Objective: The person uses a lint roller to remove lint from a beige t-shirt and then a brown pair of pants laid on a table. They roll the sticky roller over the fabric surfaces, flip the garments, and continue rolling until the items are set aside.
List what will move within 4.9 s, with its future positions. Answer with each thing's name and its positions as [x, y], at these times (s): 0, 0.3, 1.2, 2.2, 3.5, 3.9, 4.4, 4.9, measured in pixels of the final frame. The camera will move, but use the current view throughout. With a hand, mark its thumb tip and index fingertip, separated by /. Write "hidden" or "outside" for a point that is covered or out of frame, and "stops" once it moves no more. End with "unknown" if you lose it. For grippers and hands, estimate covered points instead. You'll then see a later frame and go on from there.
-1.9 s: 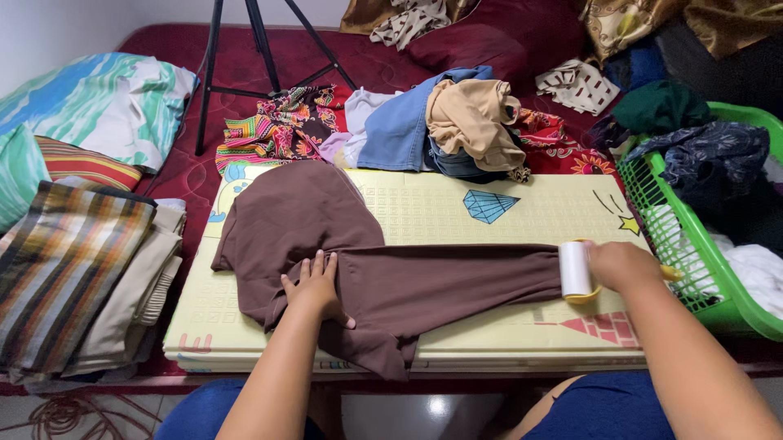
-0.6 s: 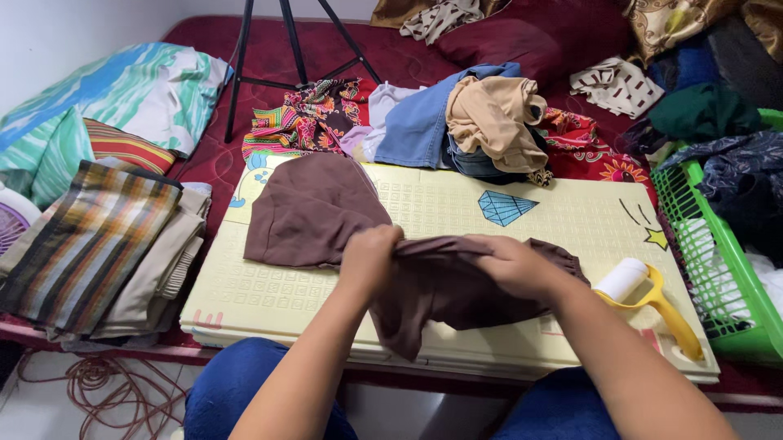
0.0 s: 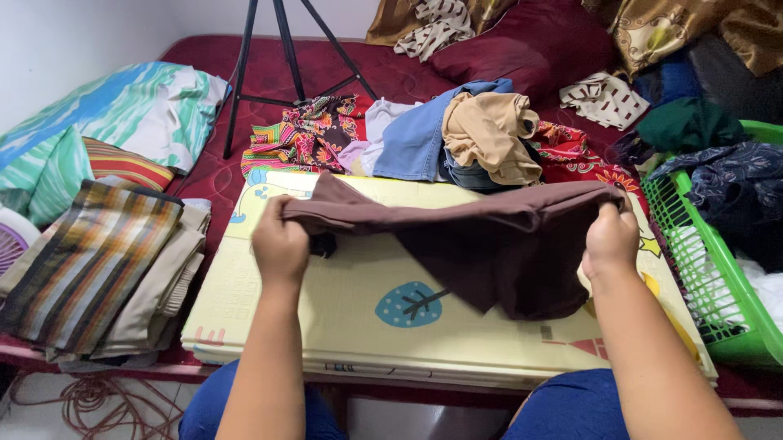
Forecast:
brown garment: [483, 238] [464, 248] [494, 202] [479, 249] [483, 250] [479, 237] [471, 248] [469, 249]
lint roller with yellow handle: [653, 291] [653, 291] [653, 291] [620, 288] [317, 263] [427, 257] [534, 269] [481, 208]
left hand: [289, 218]/[295, 201] [404, 258]/[405, 231] [291, 206]/[290, 186] [283, 270]/[261, 256] [285, 288]/[301, 255] [284, 273]/[294, 249] stops
right hand: [599, 204]/[598, 186] [430, 283]/[434, 224] [588, 169]/[605, 138] [645, 260]/[661, 262] [335, 237]/[349, 261] [451, 232]/[464, 252] [557, 242]/[566, 259] [520, 180]/[530, 205]

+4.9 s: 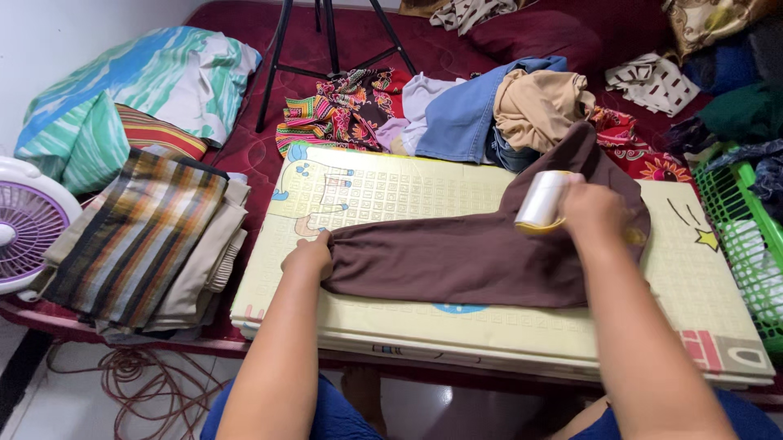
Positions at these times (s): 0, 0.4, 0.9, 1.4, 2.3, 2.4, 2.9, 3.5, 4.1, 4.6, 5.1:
lint roller with yellow handle: [552, 204] [360, 249] [405, 234] [548, 229] [493, 221] [411, 257] [469, 265] [648, 281] [521, 260] [541, 265] [648, 270]
left hand: [320, 260]/[327, 237] [321, 263]/[325, 231] [320, 259]/[327, 235] [318, 259]/[325, 236] [323, 256]/[326, 236] [323, 256]/[325, 232] [321, 256]/[324, 230] [319, 261]/[322, 234] [431, 278]/[425, 229] [448, 318]/[432, 235] [444, 318]/[430, 235]
right hand: [575, 175]/[581, 201] [356, 221]/[373, 237] [405, 208]/[418, 224] [555, 202]/[564, 215] [513, 212]/[522, 206] [425, 238]/[427, 242] [473, 241]/[477, 254] [669, 257]/[673, 271] [522, 231]/[520, 235] [532, 234]/[534, 245] [665, 251]/[669, 271]

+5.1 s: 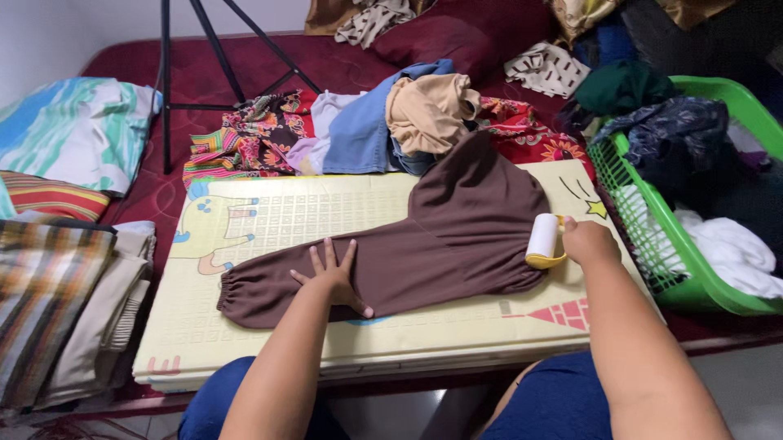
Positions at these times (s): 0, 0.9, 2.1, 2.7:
brown garment: [428, 238] [426, 227] [399, 220] [387, 230]
lint roller with yellow handle: [551, 241] [620, 263] [620, 263] hidden
left hand: [372, 320]/[352, 242] [347, 242]/[349, 234] [306, 214]/[305, 208] [248, 220]/[254, 219]
right hand: [570, 221]/[579, 238] [481, 266]/[474, 216] [487, 257]/[493, 223] [516, 232]/[512, 221]

